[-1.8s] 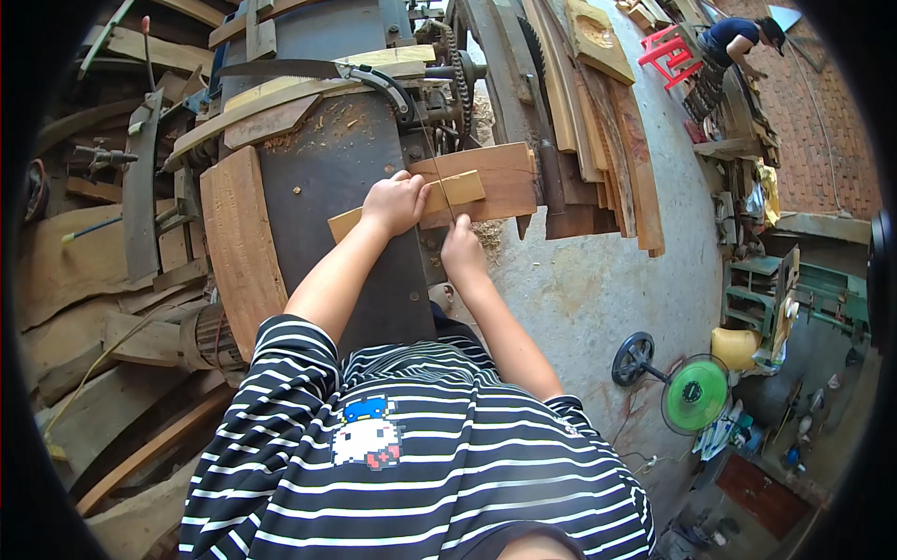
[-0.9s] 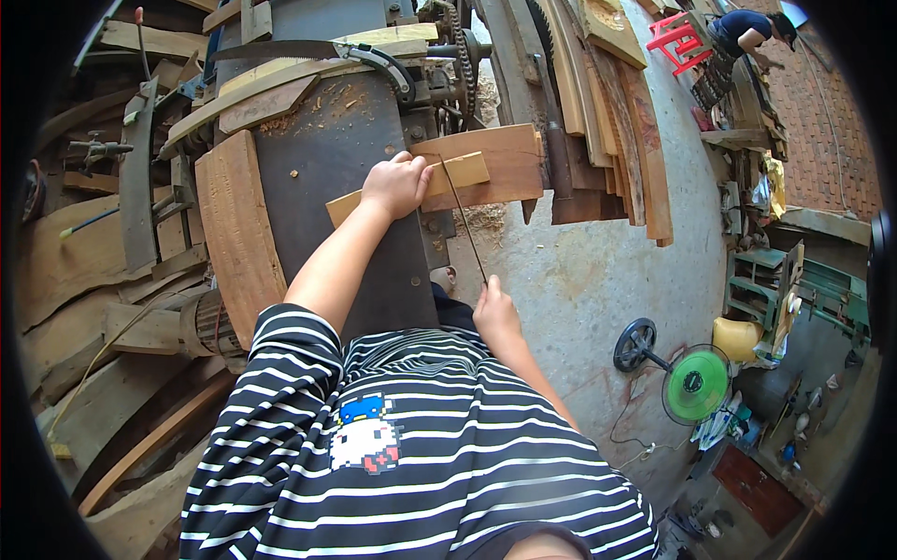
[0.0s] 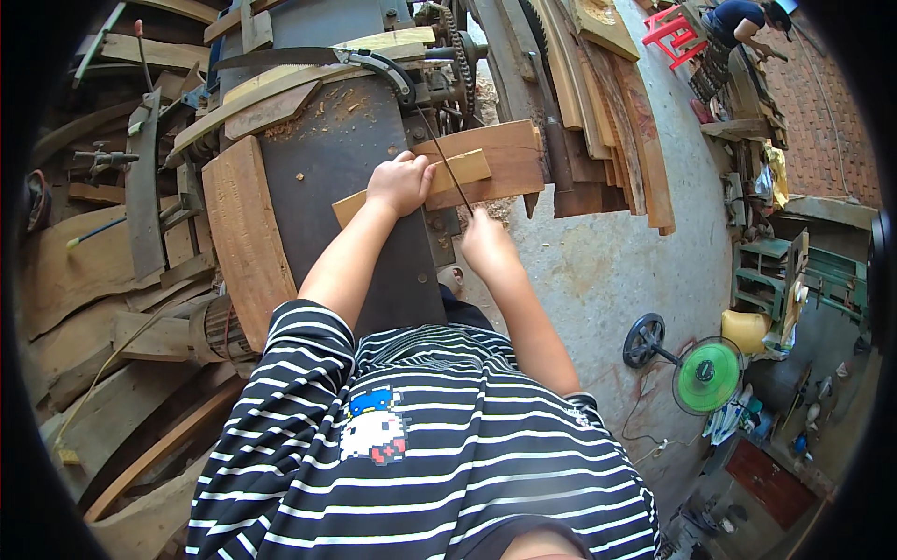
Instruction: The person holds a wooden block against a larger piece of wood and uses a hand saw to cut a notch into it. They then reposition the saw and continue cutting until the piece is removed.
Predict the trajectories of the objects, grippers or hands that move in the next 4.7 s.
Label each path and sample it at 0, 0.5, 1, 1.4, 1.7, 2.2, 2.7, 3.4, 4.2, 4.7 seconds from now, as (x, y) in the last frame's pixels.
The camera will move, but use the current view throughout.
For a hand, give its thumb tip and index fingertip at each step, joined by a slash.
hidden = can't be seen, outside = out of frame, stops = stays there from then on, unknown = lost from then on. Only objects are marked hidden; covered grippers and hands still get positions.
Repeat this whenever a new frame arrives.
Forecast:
thin straight hand saw: (448, 168) (450, 164) (448, 172) (452, 190) (458, 201) (459, 210) (462, 213) (454, 200) (451, 191) (453, 190)
right hand: (472, 222)/(476, 224) (477, 216)/(481, 220) (458, 217)/(464, 216) (474, 246)/(479, 238) (477, 258)/(480, 249) (479, 263)/(481, 254) (481, 267)/(483, 262) (481, 256)/(481, 248) (474, 253)/(477, 245) (474, 247)/(477, 246)

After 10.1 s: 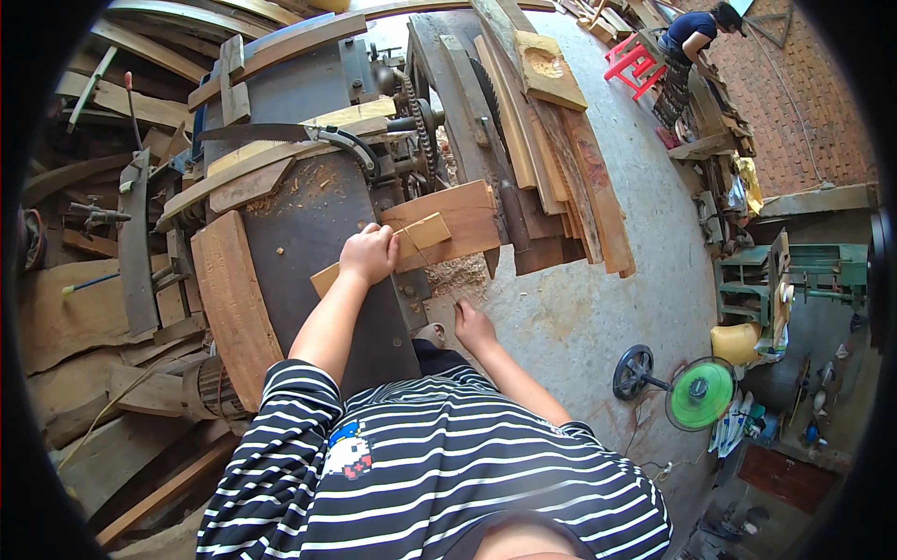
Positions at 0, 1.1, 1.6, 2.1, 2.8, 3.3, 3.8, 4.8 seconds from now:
thin straight hand saw: (432, 270) (437, 278) (438, 274) (441, 279) (420, 238) (418, 225) (419, 230) (435, 246)
right hand: (455, 305)/(457, 302) (454, 317)/(454, 311) (452, 319)/(453, 316) (459, 320)/(459, 319) (435, 290)/(440, 290) (428, 283)/(430, 286) (437, 282)/(439, 283) (446, 291)/(452, 285)

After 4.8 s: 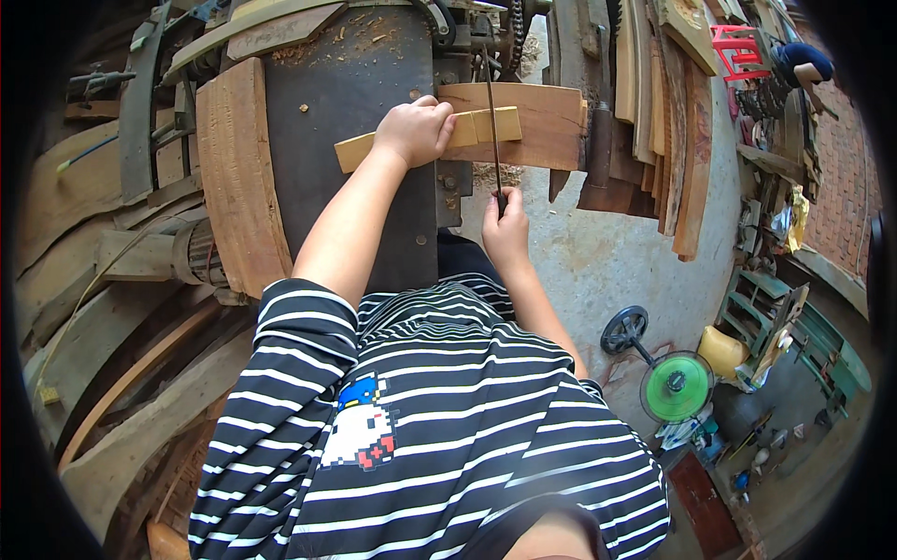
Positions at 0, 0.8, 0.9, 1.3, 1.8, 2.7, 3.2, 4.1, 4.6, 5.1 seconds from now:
small yellow wooden block: (428, 136) (427, 123) (432, 111) (395, 117) (417, 98) (436, 115) (439, 120) stops
thin straight hand saw: (495, 143) (548, 177) (563, 190) (575, 237) (581, 249) (503, 153) (475, 171) (483, 126) (488, 105) (490, 121)
left hand: (454, 118)/(442, 121) (460, 124)/(442, 104) (461, 114)/(444, 100) (417, 112)/(413, 99) (436, 96)/(442, 78) (454, 103)/(446, 100) (456, 102)/(442, 108) (458, 109)/(445, 116) (463, 108)/(450, 116) (465, 106)/(451, 115)
right hand: (493, 197)/(501, 191) (532, 245)/(530, 241) (538, 256)/(536, 252) (545, 292)/(541, 288) (546, 302)/(539, 301) (498, 217)/(500, 218) (474, 236)/(480, 234) (479, 187)/(487, 190) (488, 155)/(494, 160) (488, 184)/(496, 188)

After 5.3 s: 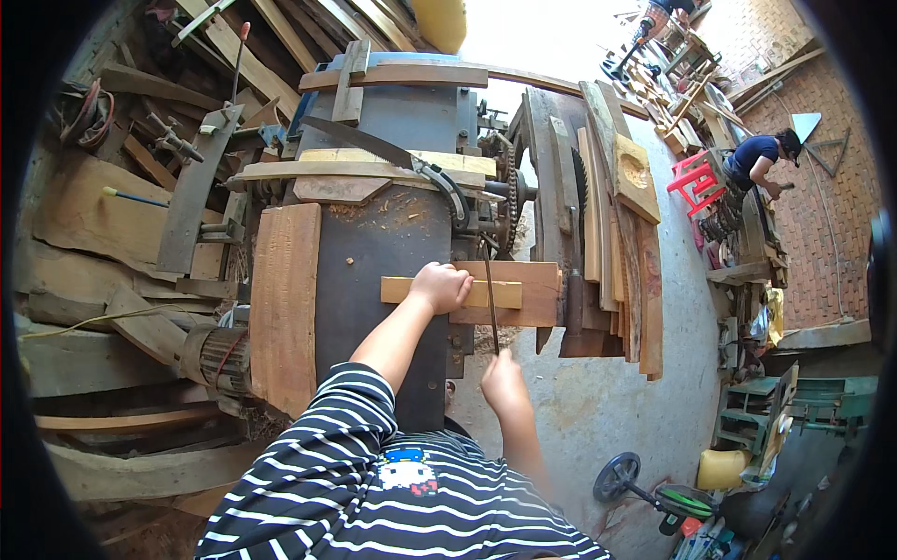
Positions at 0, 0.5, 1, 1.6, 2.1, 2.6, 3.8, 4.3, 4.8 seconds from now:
thin straight hand saw: (492, 305) (492, 287) (491, 266) (490, 268) (491, 285) (494, 331) (491, 268) (488, 328) (487, 304)
right hand: (493, 359)/(500, 363) (488, 333)/(493, 337) (486, 316)/(491, 318) (486, 306)/(488, 307) (489, 331)/(492, 332) (490, 386)/(491, 387) (488, 311)/(490, 314) (487, 385)/(490, 380) (480, 356)/(485, 350)

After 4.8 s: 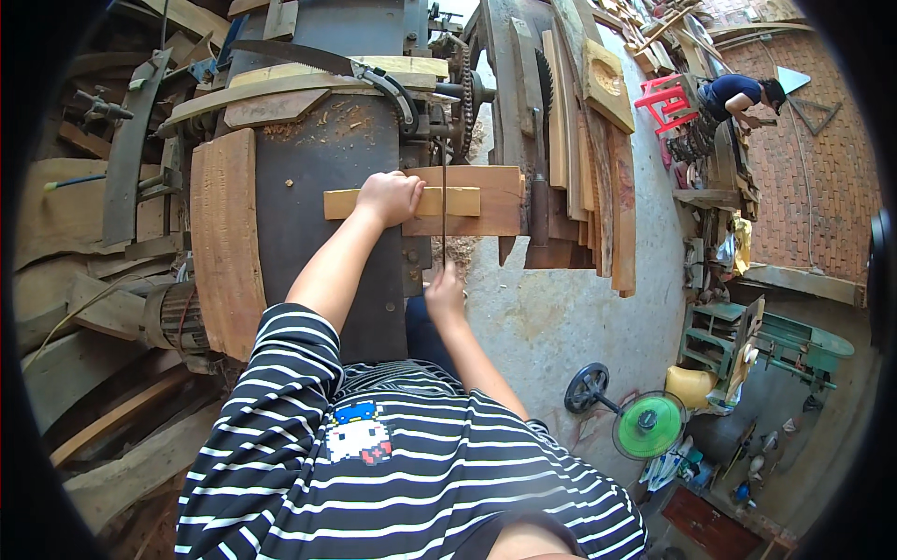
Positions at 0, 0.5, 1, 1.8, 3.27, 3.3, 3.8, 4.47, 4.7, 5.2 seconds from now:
thin straight hand saw: (444, 214) (447, 196) (446, 208) (443, 204) (443, 195) (444, 193) (474, 320) (352, 303) (344, 303) (344, 303)
right hand: (440, 271)/(445, 264) (445, 249)/(447, 245) (442, 267)/(445, 263) (446, 261)/(444, 257) (445, 252)/(449, 245) (445, 241)/(449, 234) (473, 333)/(474, 332) (399, 315)/(391, 300) (412, 217)/(407, 205) (392, 92)/(401, 71)

